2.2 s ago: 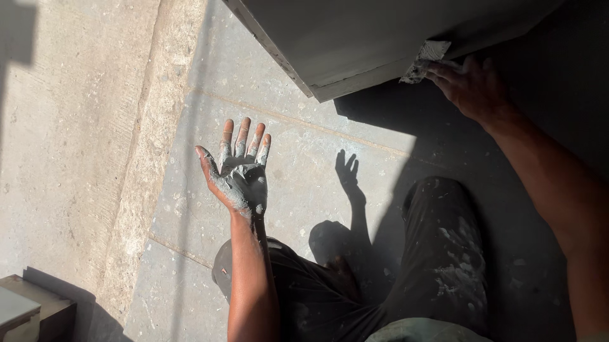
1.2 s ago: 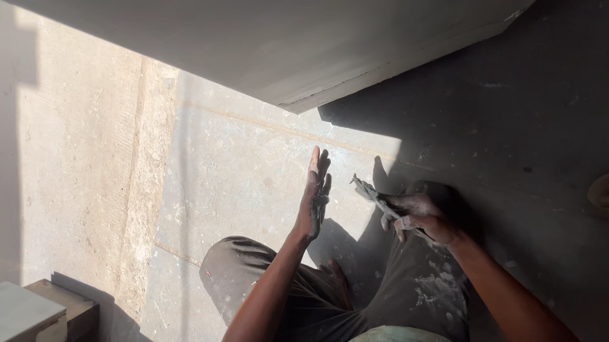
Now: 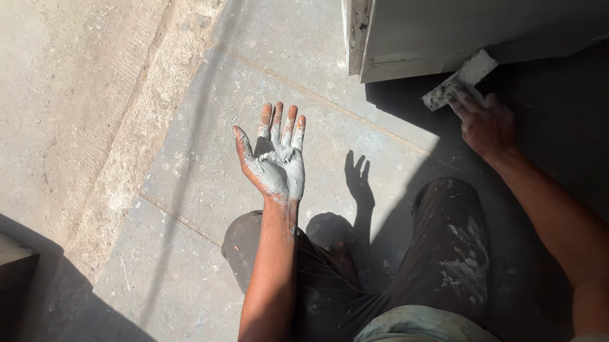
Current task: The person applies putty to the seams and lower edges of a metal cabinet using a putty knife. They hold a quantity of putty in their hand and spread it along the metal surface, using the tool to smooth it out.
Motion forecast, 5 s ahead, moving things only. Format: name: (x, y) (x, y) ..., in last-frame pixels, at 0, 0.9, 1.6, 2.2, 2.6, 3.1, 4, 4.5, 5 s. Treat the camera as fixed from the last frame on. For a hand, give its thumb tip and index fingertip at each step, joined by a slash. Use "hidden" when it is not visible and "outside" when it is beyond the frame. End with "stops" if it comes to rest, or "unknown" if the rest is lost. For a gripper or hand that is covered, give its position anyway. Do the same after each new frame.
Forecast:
putty knife: (460, 81) (385, 162) (556, 88) (516, 73) (394, 88) (313, 161) (333, 168) (557, 74) (432, 79)
lump of grey putty: (279, 169) (373, 168) (290, 165) (273, 175) (253, 195) (277, 183) (300, 158) (287, 161) (279, 165)
left hand: (238, 132)/(272, 108) (355, 154)/(353, 94) (232, 127)/(287, 92) (212, 137)/(255, 98) (176, 173)/(227, 124) (255, 151)/(286, 164) (244, 125)/(291, 80) (231, 123)/(294, 89) (225, 135)/(271, 97)
right hand: (464, 120)/(448, 98) (405, 209)/(380, 167) (519, 124)/(529, 102) (485, 108)/(505, 83) (379, 124)/(388, 106) (339, 191)/(319, 168) (341, 206)/(337, 178) (531, 101)/(547, 81) (410, 112)/(422, 88)

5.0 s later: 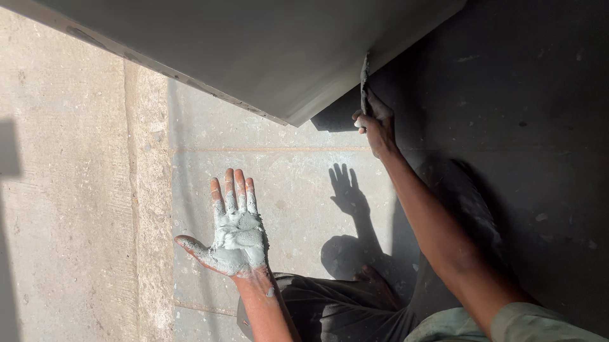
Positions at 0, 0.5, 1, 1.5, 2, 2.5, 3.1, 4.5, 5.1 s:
putty knife: (364, 84) (282, 183) (342, 280) (340, 272) (348, 284) outside (241, 136) (221, 294) (282, 341)
lump of grey putty: (241, 237) (221, 254) (326, 250) outside (326, 283) (236, 340) outside outside outside
left hand: (173, 241)/(215, 182) (164, 257)/(194, 200) (292, 210)/(325, 182) outside/(253, 269) (279, 265)/(319, 198) outside/(210, 287) outside outside/(195, 297) outside/(162, 323)
right hand: (361, 121)/(362, 95) (303, 205)/(289, 184) (379, 299)/(350, 280) (378, 319)/(346, 273) (402, 317)/(360, 275) (394, 73)/(417, 24) (239, 202)/(260, 151) (282, 318)/(242, 277) outside/(294, 329)

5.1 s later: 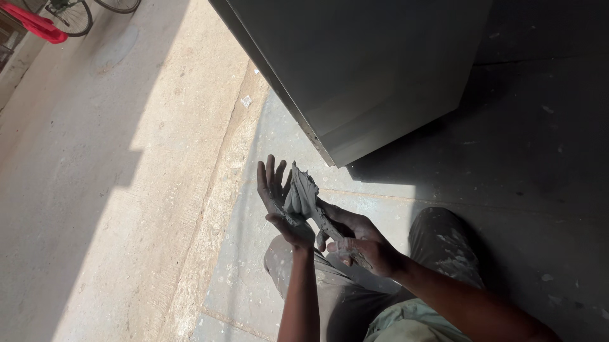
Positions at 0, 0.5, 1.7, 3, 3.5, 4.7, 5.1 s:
putty knife: (308, 196) (366, 176) (284, 240) (324, 257) (416, 79) (444, 56) (307, 127)
lump of grey putty: (296, 202) (254, 219) (267, 279) (303, 231) (265, 270) (250, 313) (253, 300)
left hand: (269, 217)/(258, 164) (196, 215)/(234, 162) (238, 260)/(262, 240) (274, 206)/(298, 181) (226, 251)/(252, 225) (205, 299)/(231, 269) (208, 283)/(233, 252)
right hand: (334, 243)/(313, 204) (377, 203)/(374, 179) (320, 260)/(291, 240) (365, 279)/(333, 257) (402, 114)/(412, 92) (432, 89)/(442, 54) (311, 161)/(319, 137)

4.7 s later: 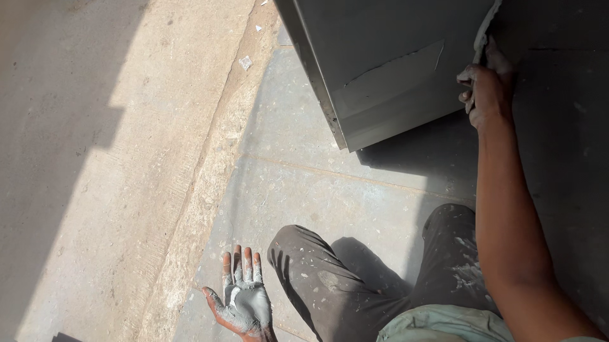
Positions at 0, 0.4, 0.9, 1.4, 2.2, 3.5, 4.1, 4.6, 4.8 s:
putty knife: (483, 38) (318, 106) (319, 252) (333, 209) (492, 40) (439, 145) (478, 43) (447, 120) (444, 138)
lump of grey putty: (249, 301) (253, 288) (303, 236) (324, 211) (249, 288) (328, 200) (326, 249) (327, 243) (328, 240)
left hand: (202, 286)/(229, 254) (207, 270)/(232, 237) (277, 197)/(306, 193) (306, 219)/(280, 156) (193, 288)/(222, 237) (306, 160)/(326, 152) (305, 208)/(319, 209) (285, 234)/(304, 233) (311, 203)/(327, 200)
right hand: (464, 75)/(479, 36) (321, 143)/(330, 118) (360, 272)/(322, 255) (356, 250)/(334, 215) (468, 78)/(479, 46) (460, 189)/(449, 154) (467, 81)/(482, 39) (435, 142)/(445, 117) (440, 168)/(446, 141)

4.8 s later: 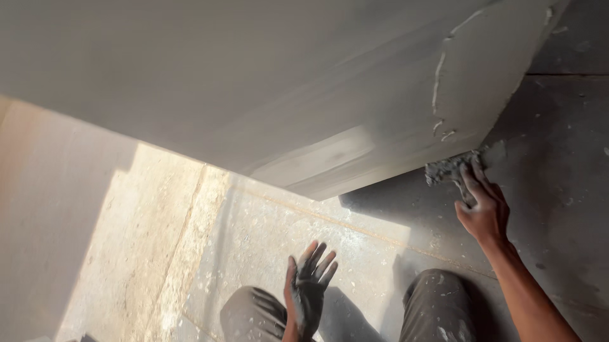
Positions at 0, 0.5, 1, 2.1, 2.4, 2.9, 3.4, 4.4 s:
putty knife: (462, 166) (406, 331) hidden (351, 306) (331, 310) (447, 181) outside (401, 265)
lump of grey putty: (308, 300) (386, 309) hidden outside outside (280, 321) (306, 309) (379, 261)
left hand: (290, 261)/(315, 247) (391, 266)/(407, 240) (444, 151)/(454, 85) outside/(264, 262) outside/(246, 268) (218, 307)/(267, 250) (257, 279)/(296, 242) (376, 233)/(387, 218)
right hand: (457, 203)/(463, 172) outside/(439, 338) unknown

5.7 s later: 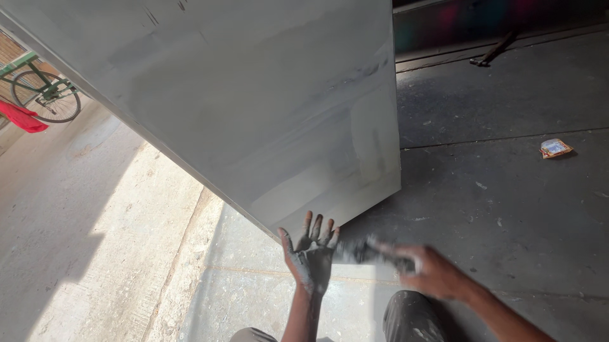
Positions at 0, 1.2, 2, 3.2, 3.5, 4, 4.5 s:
putty knife: (364, 252) (394, 199) (368, 301) (383, 80) (388, 130) (386, 199) (348, 310)
lump of grey putty: (315, 261) (284, 326) (336, 270) (304, 306) (305, 311) (300, 309) (347, 295)
left hand: (282, 232)/(315, 216) (261, 290)/(280, 286) (320, 238)/(327, 222) (257, 285)/(282, 253) (263, 286)/(286, 261) (268, 282)/(283, 265) (334, 255)/(346, 253)
right hand: (402, 274)/(384, 241) (389, 220)/(390, 195) (395, 318)/(384, 294) (397, 123)/(385, 79) (397, 166)/(388, 131) (396, 230)/(388, 204) (395, 321)/(383, 297)

